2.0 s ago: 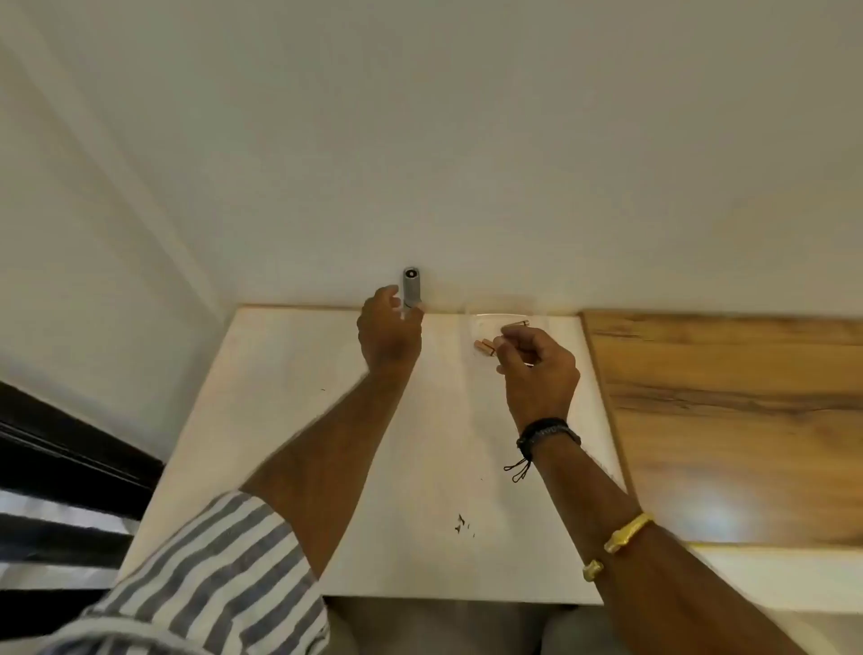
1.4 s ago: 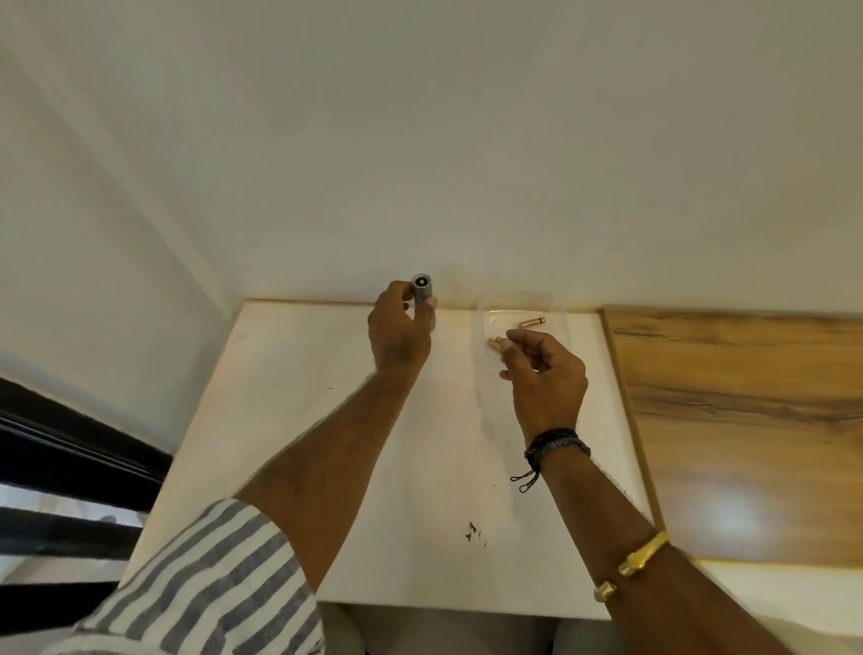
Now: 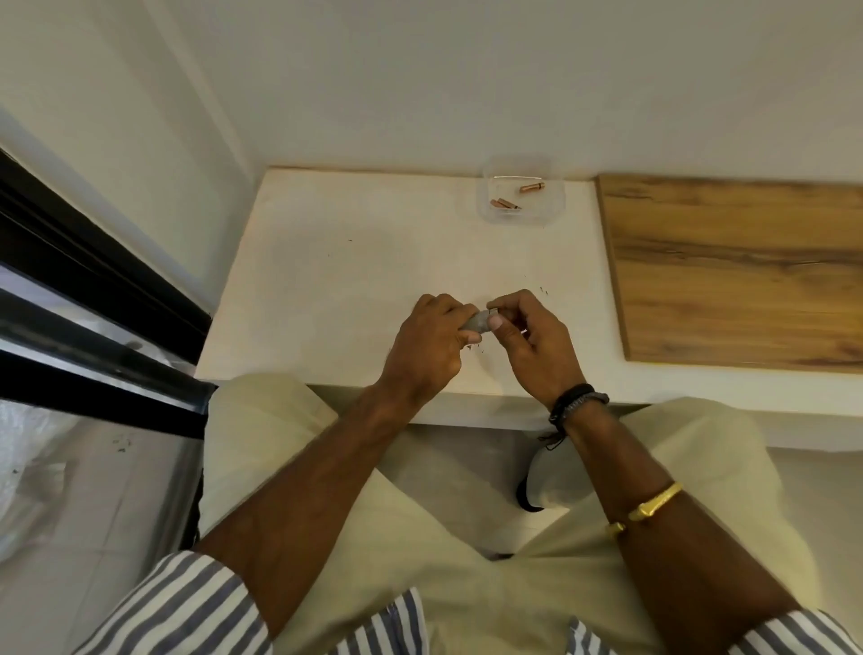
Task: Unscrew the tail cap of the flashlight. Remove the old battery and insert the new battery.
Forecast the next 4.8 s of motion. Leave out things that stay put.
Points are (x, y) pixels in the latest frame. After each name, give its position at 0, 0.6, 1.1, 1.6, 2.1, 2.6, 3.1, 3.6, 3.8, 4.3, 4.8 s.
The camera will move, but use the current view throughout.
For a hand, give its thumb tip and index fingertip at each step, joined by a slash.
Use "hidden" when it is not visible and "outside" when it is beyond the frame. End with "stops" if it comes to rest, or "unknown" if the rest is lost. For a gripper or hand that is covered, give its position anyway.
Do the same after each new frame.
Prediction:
flashlight tail cap: (492, 320) (496, 333) (494, 332) (494, 333) (492, 335) (494, 335) (498, 336) (496, 332) (512, 322) (544, 310) (544, 315)
left hand: (466, 330)/(469, 315) (468, 344)/(470, 323) (467, 343)/(470, 323) (467, 346)/(468, 324) (468, 345)/(470, 322) (466, 344)/(470, 321) (470, 346)/(472, 324) (465, 339)/(468, 323) (464, 337)/(464, 319) (463, 333)/(463, 327) (448, 334)/(472, 315)
right hand: (494, 313)/(493, 310) (500, 341)/(491, 314) (488, 332)/(487, 310) (488, 333)/(489, 305) (486, 327)/(492, 308) (487, 348)/(488, 308) (495, 346)/(492, 325) (498, 337)/(497, 320) (512, 327)/(513, 304) (547, 316)/(546, 303) (501, 326)/(494, 319)

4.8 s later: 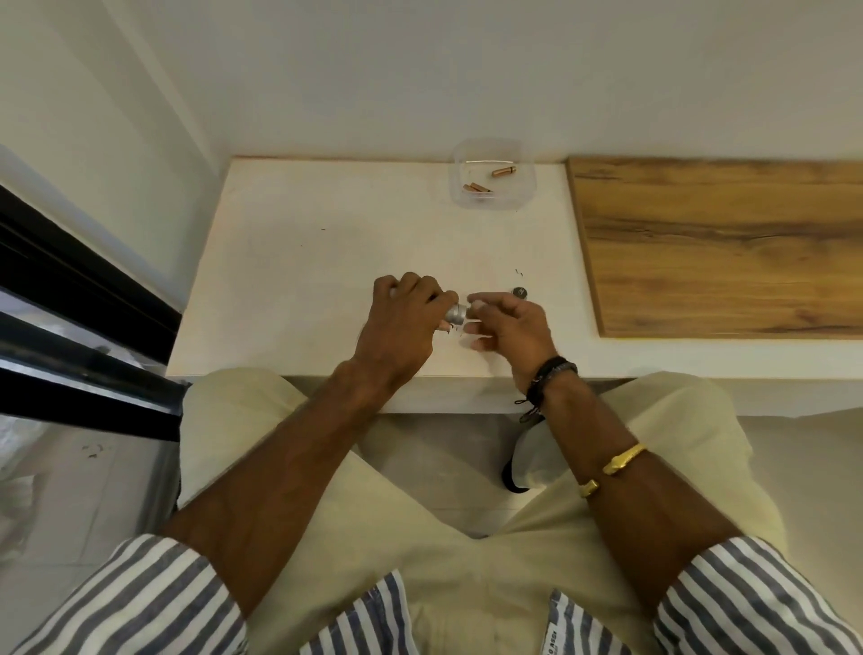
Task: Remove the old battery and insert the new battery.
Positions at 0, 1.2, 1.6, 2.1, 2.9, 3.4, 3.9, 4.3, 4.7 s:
gray flashlight body: (441, 312) (417, 266) (403, 265) (417, 265) stops
black battery holder: hidden (489, 292) (477, 293) (467, 298) (456, 320) (458, 323) (456, 312) stops
silver and orange battery: hidden (489, 289) (476, 289) (467, 295) hidden hidden (477, 321) (542, 287) (532, 294)
left hand: (426, 318)/(449, 298) (417, 267)/(414, 250) (406, 271)/(398, 249) (449, 298)/(445, 271) (449, 321)/(457, 300) (454, 324)/(461, 305) (453, 310)/(450, 291) (441, 308)/(449, 298) (450, 307)/(459, 287)
right hand: (478, 308)/(470, 301) (503, 299)/(497, 292) (492, 299)/(486, 293) (485, 302)/(475, 297) (470, 321)/(466, 320) (472, 323)/(474, 317) (484, 326)/(483, 317) (544, 301)/(549, 290) (536, 299)/(540, 289)

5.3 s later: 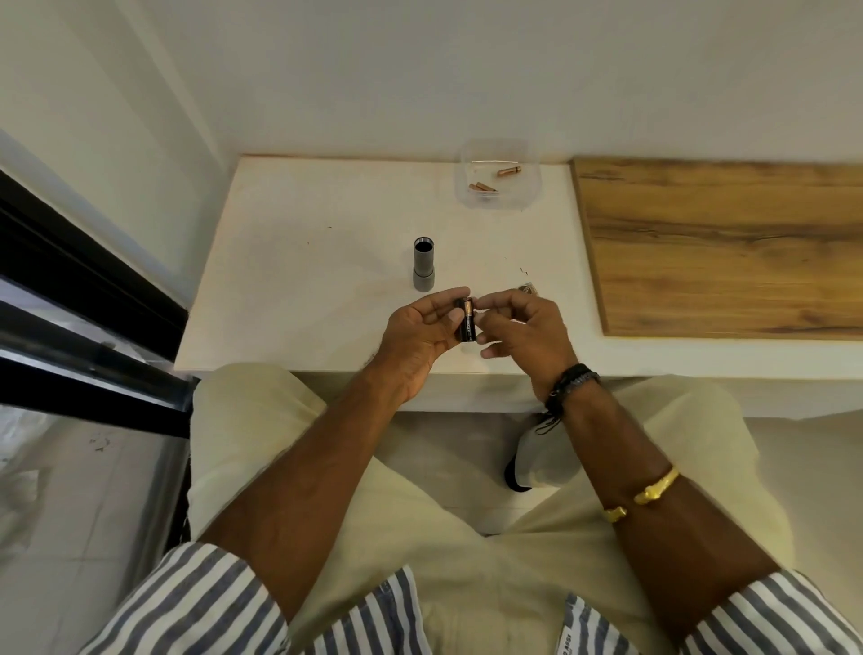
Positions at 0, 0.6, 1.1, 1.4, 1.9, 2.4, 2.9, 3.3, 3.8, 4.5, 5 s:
black and copper battery: (468, 317) (479, 330) (480, 329) (479, 322) (547, 284) (545, 294) stops
copper battery: hidden hidden hidden hidden hidden (468, 319) (466, 324) (463, 326) (464, 330) (463, 326) (539, 281)
left hand: (457, 313)/(465, 293) (464, 326)/(468, 303) (472, 323)/(472, 302) (465, 319)/(462, 300) (451, 314)/(452, 304) (457, 315)/(466, 298) (455, 315)/(463, 304) (451, 317)/(458, 309) (454, 322)/(458, 313) (452, 315)/(456, 309) (444, 311)/(450, 300)
right hand: (483, 316)/(478, 308) (477, 326)/(477, 319) (486, 325)/(483, 314) (484, 309)/(483, 307) (549, 298)/(555, 290) (550, 302)/(550, 296) (478, 324)/(473, 307) (471, 335)/(465, 316) (461, 340)/(466, 319) (470, 335)/(460, 326) (544, 290)/(546, 280)

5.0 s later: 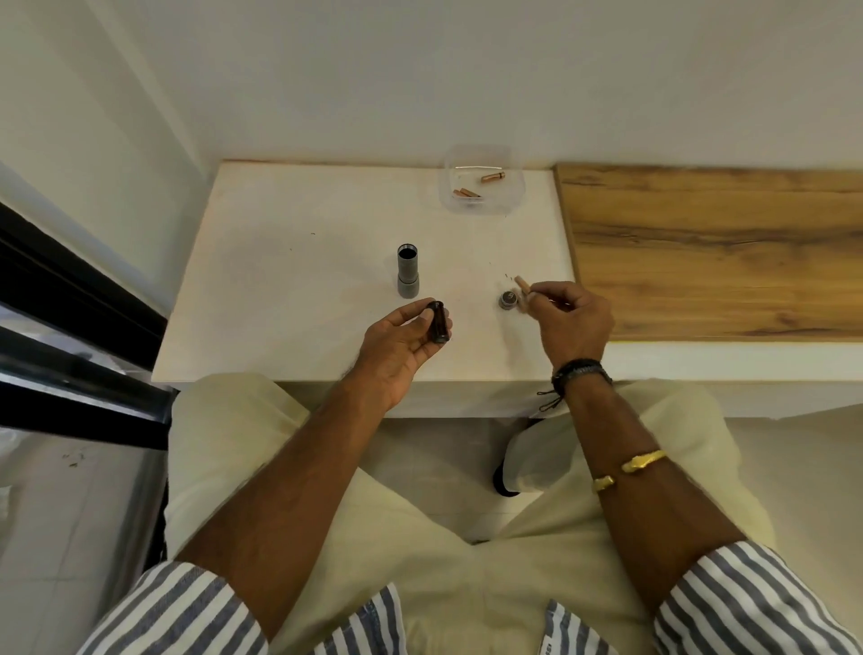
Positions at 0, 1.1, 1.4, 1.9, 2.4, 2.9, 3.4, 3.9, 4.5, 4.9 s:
black battery holder: (437, 321) (446, 308) (451, 307) (448, 304) (449, 313) (440, 327) (448, 333) (445, 328) (443, 312) (448, 309)
copper battery: (471, 193) (471, 193) (471, 193) (468, 171) (480, 266) (459, 316) (452, 330) (448, 322) (440, 315) (446, 315)
left hand: (428, 318)/(435, 307) (437, 304)/(444, 293) (440, 301)/(446, 291) (437, 300)/(445, 288) (439, 306)/(445, 295) (432, 319)/(436, 309) (441, 326)/(444, 316) (438, 322)/(442, 309) (436, 307)/(439, 296) (440, 301)/(446, 294)
right hand: (528, 296)/(530, 286) (489, 221)/(486, 215) (485, 178)/(474, 174) (478, 177)/(467, 165) (486, 276)/(478, 256) (476, 329)/(469, 314) (462, 335)/(457, 325) (452, 336)/(453, 328) (482, 228)/(483, 223) (469, 184)/(472, 179)

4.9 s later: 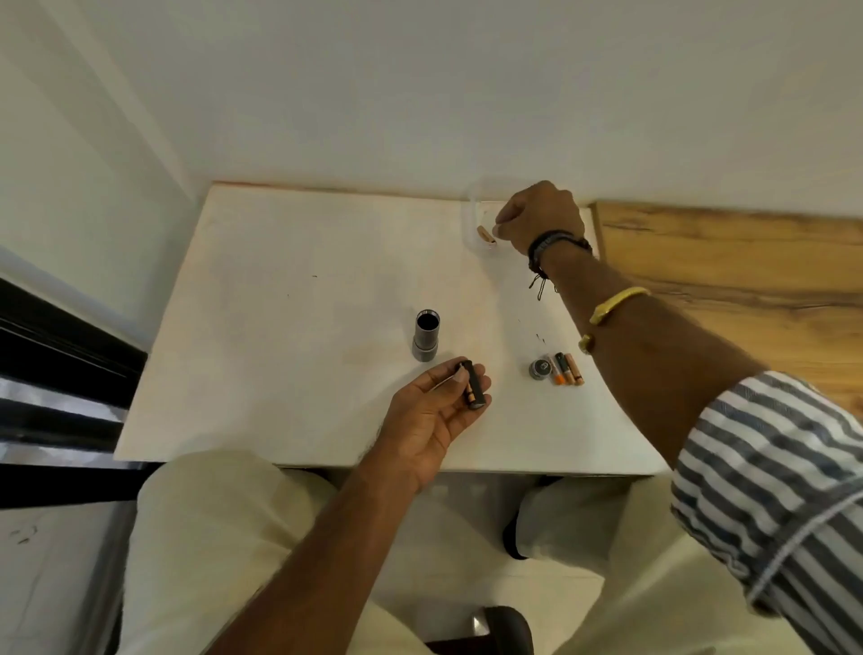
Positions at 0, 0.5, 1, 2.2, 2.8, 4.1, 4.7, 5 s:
black battery holder: (473, 385) (472, 382) (470, 394) (481, 426) (476, 418) (466, 373) (467, 374) (464, 383)
copper battery: (487, 235) (498, 216) (522, 303) (497, 441) (483, 415) hidden (472, 374) (468, 385)
copper battery: (524, 219) (524, 219) (524, 219) (524, 219) (524, 219) hidden (519, 213) (507, 303)
left hand: (465, 377)/(470, 364) (463, 373)/(470, 362) (462, 388)/(469, 368) (478, 423)/(477, 406) (470, 411)/(469, 394) (455, 372)/(466, 359) (457, 373)/(469, 363) (453, 384)/(467, 374)
right hand: (499, 225)/(502, 220) (496, 219)/(505, 205) (524, 313)/(521, 290) (501, 414)/(506, 408) (491, 431)/(485, 418) (533, 211)/(518, 210) (523, 208)/(510, 205) (514, 300)/(504, 287)

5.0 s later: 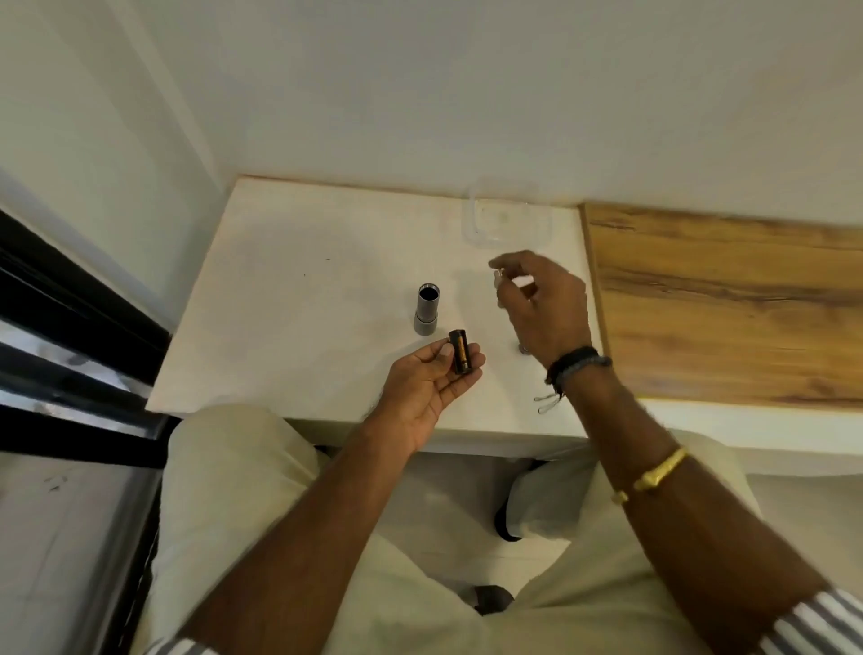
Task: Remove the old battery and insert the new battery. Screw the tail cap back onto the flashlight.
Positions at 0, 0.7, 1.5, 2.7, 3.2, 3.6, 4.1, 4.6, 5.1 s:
gray flashlight body: (427, 308) (427, 308) (427, 308) (427, 308) (432, 317) (451, 369) (450, 370) (466, 374) (460, 377)
black battery holder: (460, 351) (463, 386) (473, 391) (498, 367) (510, 365) (509, 363) (497, 367) hidden hidden
copper battery: (499, 278) (481, 388) (478, 398) hidden hidden hidden hidden hidden hidden
left hand: (450, 351)/(463, 344) (458, 383)/(468, 376) (470, 387)/(477, 375) (440, 328)/(415, 316) (439, 315)/(431, 297) (464, 378)/(458, 352) (466, 380)/(459, 354) (479, 383)/(479, 360) (464, 385)/(472, 363)
right hand: (505, 274)/(497, 264) (495, 388)/(505, 377) (490, 381)/(486, 370) (503, 366)/(513, 349) (515, 360)/(511, 339) (514, 361)/(515, 353) (505, 368)/(521, 369) (498, 365)/(499, 368) (531, 353)/(535, 337)

